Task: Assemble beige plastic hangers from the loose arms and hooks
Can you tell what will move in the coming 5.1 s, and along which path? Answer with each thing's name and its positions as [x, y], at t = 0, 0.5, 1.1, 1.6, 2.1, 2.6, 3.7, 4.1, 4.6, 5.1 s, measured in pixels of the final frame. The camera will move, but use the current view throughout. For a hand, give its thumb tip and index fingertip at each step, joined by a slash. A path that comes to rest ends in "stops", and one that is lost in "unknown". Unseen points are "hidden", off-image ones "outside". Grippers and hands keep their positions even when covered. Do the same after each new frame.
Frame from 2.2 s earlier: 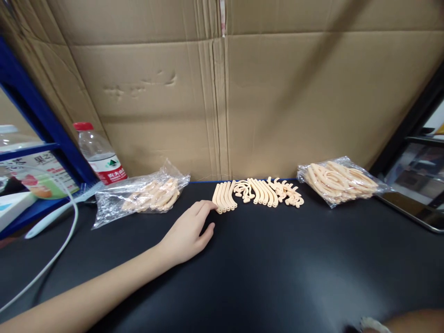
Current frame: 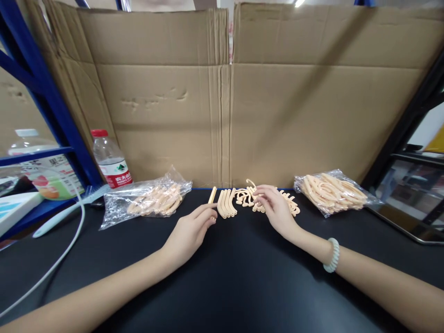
beige plastic hanger arm: [212, 198] [214, 204] [222, 217] [220, 215] [219, 227] [220, 226] [222, 214] [219, 210] [219, 211] [214, 208]
beige plastic hanger hook: [251, 185] [245, 210] [255, 210] [254, 210] [251, 213] [252, 213] [248, 204] [242, 203] [240, 203] [234, 201]
beige plastic hanger arm: [253, 196] [253, 196] [253, 196] [253, 196] [253, 196] [253, 196] [253, 196] [253, 196] [252, 194] [264, 203]
left hand: [212, 219]/[217, 224] [225, 226]/[219, 225] [246, 227]/[236, 224] [241, 223]/[236, 221] [240, 227]/[235, 228] [243, 228]/[236, 229] [247, 227]/[243, 223] [244, 221]/[239, 222] [243, 219]/[236, 221] [241, 217]/[233, 218]
right hand: [258, 198]/[252, 198] [251, 211]/[250, 210] [249, 217]/[251, 214] [246, 218]/[246, 219] [245, 222]/[243, 223] [242, 222]/[245, 226] [244, 215]/[245, 216] [254, 204]/[251, 207] [256, 206]/[251, 209] [265, 195]/[261, 195]

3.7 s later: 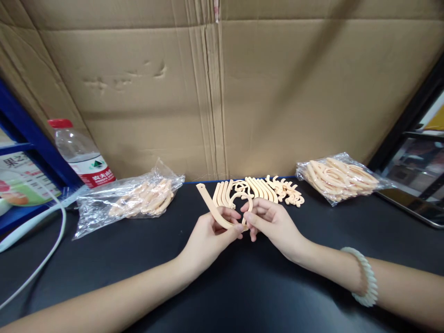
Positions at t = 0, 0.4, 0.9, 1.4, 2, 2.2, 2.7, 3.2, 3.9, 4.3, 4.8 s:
beige plastic hanger arm: [216, 214] [213, 209] [212, 210] [207, 207] [210, 208] [211, 209] [210, 210] [213, 214] [213, 214] [211, 210] [214, 220]
beige plastic hanger hook: [247, 200] [240, 199] [237, 198] [230, 197] [237, 201] [237, 201] [235, 205] [233, 216] [235, 212] [233, 201] [236, 201]
beige plastic hanger arm: [252, 187] [252, 187] [251, 186] [266, 196] [276, 209] [263, 199] [256, 195] [253, 201] [247, 201] [248, 196] [270, 210]
left hand: [247, 226]/[241, 221] [242, 220]/[237, 220] [241, 218]/[234, 219] [239, 216]/[229, 217] [244, 222]/[234, 220] [244, 222]/[233, 220] [244, 223]/[234, 222] [245, 229]/[238, 229] [242, 228]/[234, 228] [240, 221]/[231, 222] [223, 214]/[213, 216]
right hand: [243, 214]/[244, 213] [254, 200]/[250, 202] [256, 199]/[251, 202] [267, 188]/[262, 188] [251, 211]/[255, 205] [246, 215]/[249, 211] [242, 220]/[242, 222] [241, 227]/[240, 223] [236, 233]/[242, 231] [233, 225]/[240, 225] [275, 202]/[278, 200]

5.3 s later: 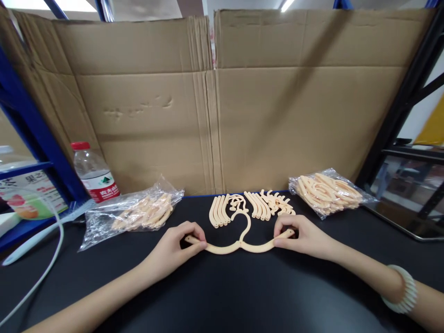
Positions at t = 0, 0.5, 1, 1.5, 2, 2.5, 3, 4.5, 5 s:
beige plastic hanger arm: [214, 249] [215, 253] [216, 248] [217, 242] [216, 237] stops
beige plastic hanger arm: [268, 246] [267, 245] [266, 243] [267, 238] [265, 234] stops
left hand: [207, 241]/[204, 243] [208, 248]/[209, 252] [206, 245]/[208, 250] [203, 241]/[212, 239] [198, 236]/[205, 235] [197, 236]/[204, 231] [199, 236]/[204, 233] [215, 206]/[212, 202] [216, 204]/[213, 200]
right hand: [273, 242]/[279, 242] [273, 239]/[275, 244] [272, 238]/[273, 243] [273, 233]/[274, 239] [272, 230]/[273, 234] [277, 225]/[272, 227] [278, 225]/[273, 227] [240, 196]/[242, 193] [242, 192]/[245, 189]

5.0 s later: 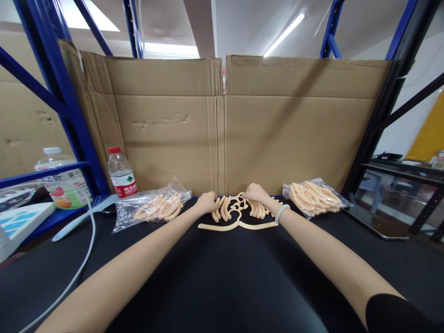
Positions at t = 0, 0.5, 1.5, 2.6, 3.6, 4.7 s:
beige plastic hanger arm: [214, 213] [213, 207] [224, 211] [224, 237] [221, 226] [214, 226]
beige plastic hanger hook: [242, 196] [254, 182] [258, 211] [255, 220] [254, 216] [238, 218]
left hand: [220, 203]/[217, 199] [216, 201]/[212, 198] [230, 213]/[226, 211] [233, 241]/[234, 239] [232, 225]/[223, 228] [238, 232]/[236, 238]
right hand: [242, 194]/[244, 192] [253, 179]/[254, 187] [251, 218]/[253, 215] [247, 233]/[248, 237] [243, 231]/[244, 234] [250, 213]/[244, 214]

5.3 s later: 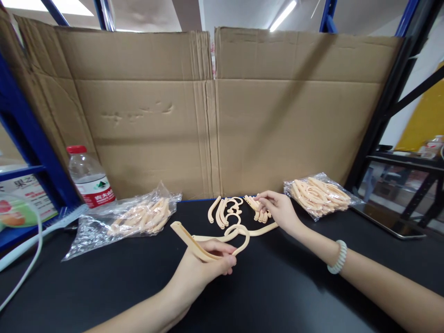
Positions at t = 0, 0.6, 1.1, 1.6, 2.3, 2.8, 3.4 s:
beige plastic hanger arm: [198, 251] [195, 247] [197, 247] [203, 247] [202, 253] [200, 250] [217, 245]
beige plastic hanger hook: [245, 234] [239, 225] [236, 223] [238, 235] [235, 250] [237, 225] [250, 217]
beige plastic hanger arm: [254, 206] [247, 206] [246, 203] [249, 221] [252, 232] [245, 224] [271, 242]
left hand: [240, 257]/[237, 254] [236, 251]/[234, 248] [234, 249]/[232, 247] [239, 254]/[238, 255] [239, 263]/[243, 261] [237, 247]/[235, 248] [211, 239]/[206, 237]
right hand: [259, 199]/[254, 201] [244, 212]/[242, 214] [260, 208]/[255, 209] [243, 245]/[241, 240] [238, 261]/[236, 259] [234, 255]/[239, 251] [277, 241]/[282, 235]

